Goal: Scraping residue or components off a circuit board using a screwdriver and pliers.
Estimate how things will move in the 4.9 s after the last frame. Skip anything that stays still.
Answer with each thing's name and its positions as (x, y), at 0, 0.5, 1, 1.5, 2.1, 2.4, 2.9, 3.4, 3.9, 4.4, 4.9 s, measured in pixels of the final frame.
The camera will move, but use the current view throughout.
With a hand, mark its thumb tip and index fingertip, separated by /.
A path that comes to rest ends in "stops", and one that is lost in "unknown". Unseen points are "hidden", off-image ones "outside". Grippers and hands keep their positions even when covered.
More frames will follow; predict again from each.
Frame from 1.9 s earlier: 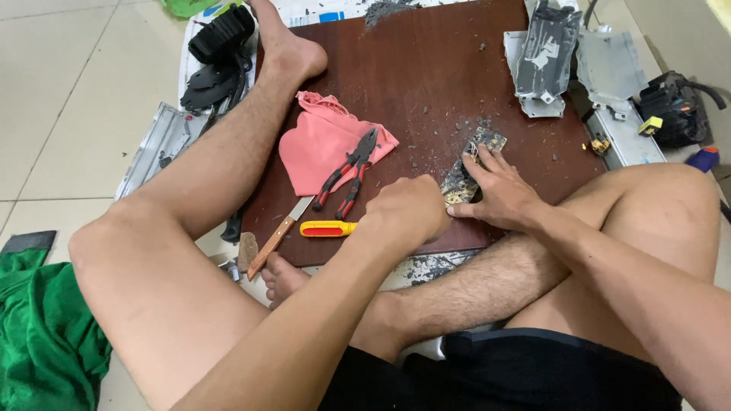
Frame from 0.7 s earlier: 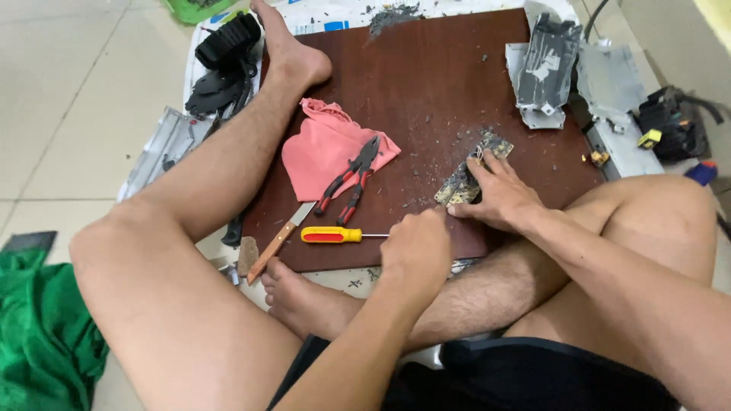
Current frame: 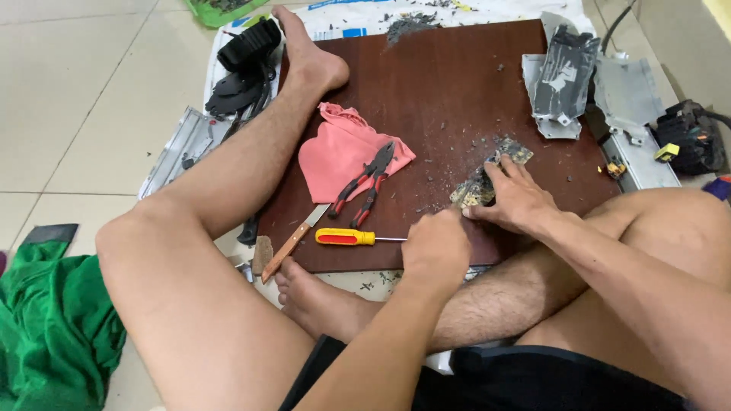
residue-covered circuit board: (489, 176) (483, 176) (485, 173) (467, 199) (463, 194) (465, 195) (467, 192) stops
left hand: (449, 233)/(459, 226) (445, 236)/(443, 224) (441, 244)/(442, 224) (438, 252)/(438, 230) (449, 241)/(444, 228) (449, 239)/(446, 221) (447, 238)/(445, 216) (453, 209)/(456, 217) (453, 239)/(449, 222) (449, 242)/(447, 221) (457, 225)/(462, 216)
right hand: (465, 212)/(487, 167) (465, 215)/(483, 167) (462, 211)/(489, 169) (463, 216)/(472, 185) (462, 214)/(478, 189) (461, 213)/(479, 189) (460, 213)/(482, 189) (479, 219)/(488, 194) (462, 216)/(482, 192) (462, 215)/(485, 192) (465, 213)/(490, 190)

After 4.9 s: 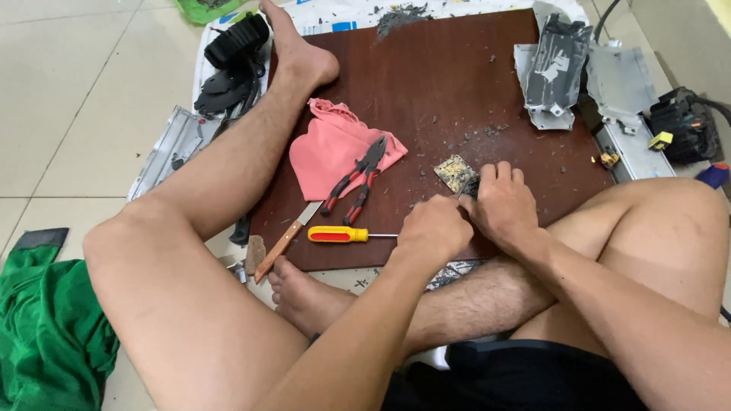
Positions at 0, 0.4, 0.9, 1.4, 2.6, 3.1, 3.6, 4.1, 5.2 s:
blue-handled screwdriver: hidden hidden hidden (450, 198) (437, 218) (446, 211) (448, 214) (444, 218) hidden
left hand: (454, 219)/(459, 210) (450, 221)/(446, 205) (460, 219)/(453, 212) (434, 229)/(438, 210) (417, 261)/(430, 236) (434, 248)/(439, 234) (431, 248)/(439, 225) (434, 250)/(439, 231) (354, 213)/(345, 195)
right hand: (462, 207)/(488, 184) (461, 205)/(488, 184) (471, 204)/(487, 186) (463, 207)/(483, 185) (455, 224)/(473, 165) (457, 227)/(473, 168) (456, 225)/(473, 166) (454, 226)/(471, 167) (478, 205)/(470, 171)

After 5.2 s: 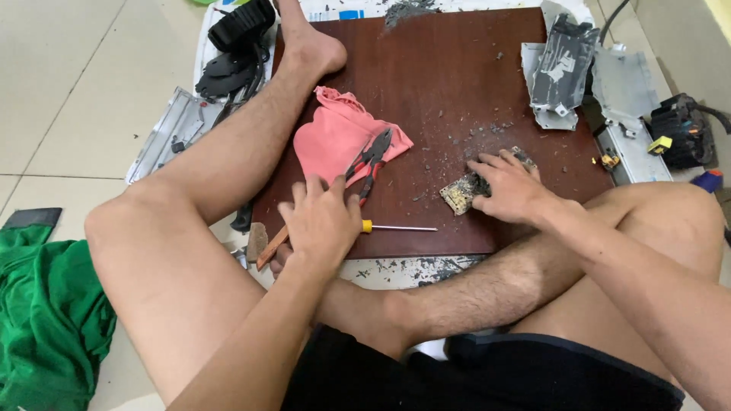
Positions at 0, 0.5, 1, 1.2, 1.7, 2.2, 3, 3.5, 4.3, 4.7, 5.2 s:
residue-covered circuit board: (481, 183) (482, 186) (483, 185) (482, 185) (485, 181) (480, 174) (480, 184) (478, 181) (475, 179) (484, 181) (503, 145)
yellow and red screwdriver: (367, 226) (379, 207) (468, 210) (474, 196) (478, 191) (482, 185) (466, 208) (434, 205) (384, 200) (377, 208) (369, 217)
left hand: (355, 205)/(346, 187) (373, 223)/(367, 219) (457, 222)/(461, 213) (456, 222)/(465, 214) (487, 201)/(485, 213) (473, 202)/(477, 201) (463, 218)/(471, 212) (454, 225)/(458, 200) (369, 235)/(371, 204) (375, 236)/(367, 214) (369, 239)/(362, 212)
right hand: (477, 200)/(470, 165) (475, 197)/(488, 177) (477, 195)/(483, 178) (479, 195)/(484, 178) (487, 195)/(490, 178) (479, 186)/(480, 166) (480, 188)/(485, 176) (485, 183)/(486, 169) (472, 194)/(469, 170) (486, 198)/(493, 163) (530, 155)/(515, 135)

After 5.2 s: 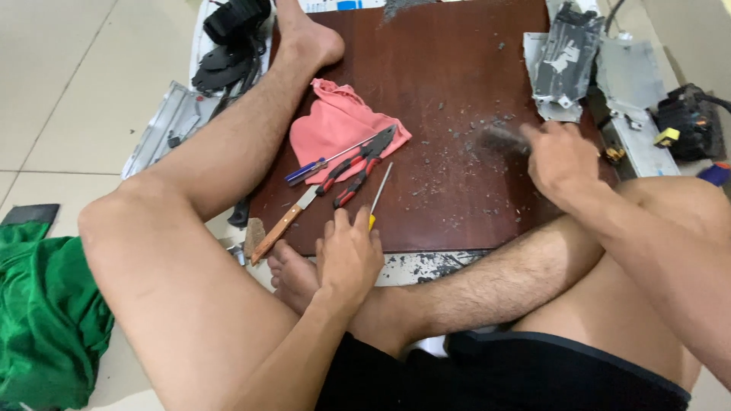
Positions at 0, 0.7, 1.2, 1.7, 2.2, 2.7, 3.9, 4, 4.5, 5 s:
residue-covered circuit board: (511, 140) (545, 124) (485, 169) (476, 185) (474, 190) (469, 203) stops
yellow and red screwdriver: (372, 219) (349, 218) stops
wooden-handled knife: (286, 220) (286, 220) (286, 220) (289, 207) (292, 194) (409, 198) hidden hidden (374, 236) (373, 238)
left hand: (372, 237)/(365, 209) (356, 191)/(333, 173) (352, 187)/(328, 177) (310, 194)/(297, 183) (286, 203)/(278, 204) (393, 206)/(391, 205) (420, 217)/(417, 220) (423, 215)/(419, 219) (412, 211)/(413, 221) (414, 215)/(415, 223)
right hand: (539, 151)/(524, 131) (551, 148)/(560, 140) (483, 186)/(493, 153) (475, 203)/(480, 167) (475, 207)/(474, 176) (462, 220)/(462, 186) (456, 217)/(463, 188) (456, 217)/(464, 186) (458, 223)/(465, 192) (456, 224)/(462, 191)

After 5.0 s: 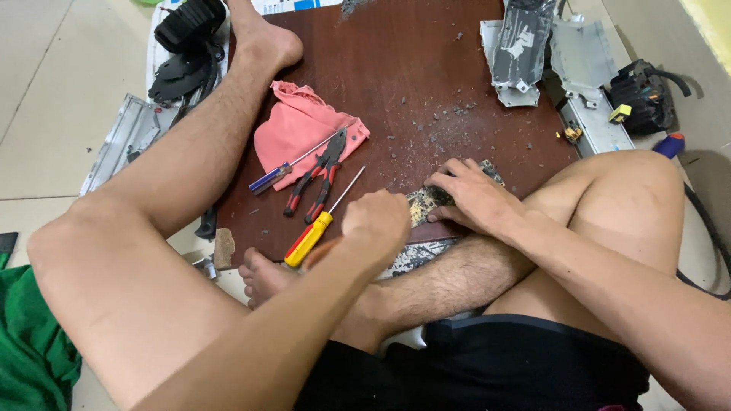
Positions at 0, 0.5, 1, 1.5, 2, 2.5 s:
wooden-handled knife: (336, 244) (344, 241) (342, 239) (374, 267) (407, 294) (406, 292)
left hand: (385, 216)/(388, 224) (393, 213)/(393, 220) (398, 212)/(398, 216) (403, 204)/(398, 210) (419, 209)/(413, 217) (417, 206)/(415, 214)
right hand: (429, 222)/(433, 189) (435, 221)/(434, 190) (437, 222)/(439, 187) (436, 214)/(446, 183) (444, 214)/(449, 185) (449, 214)/(448, 188)

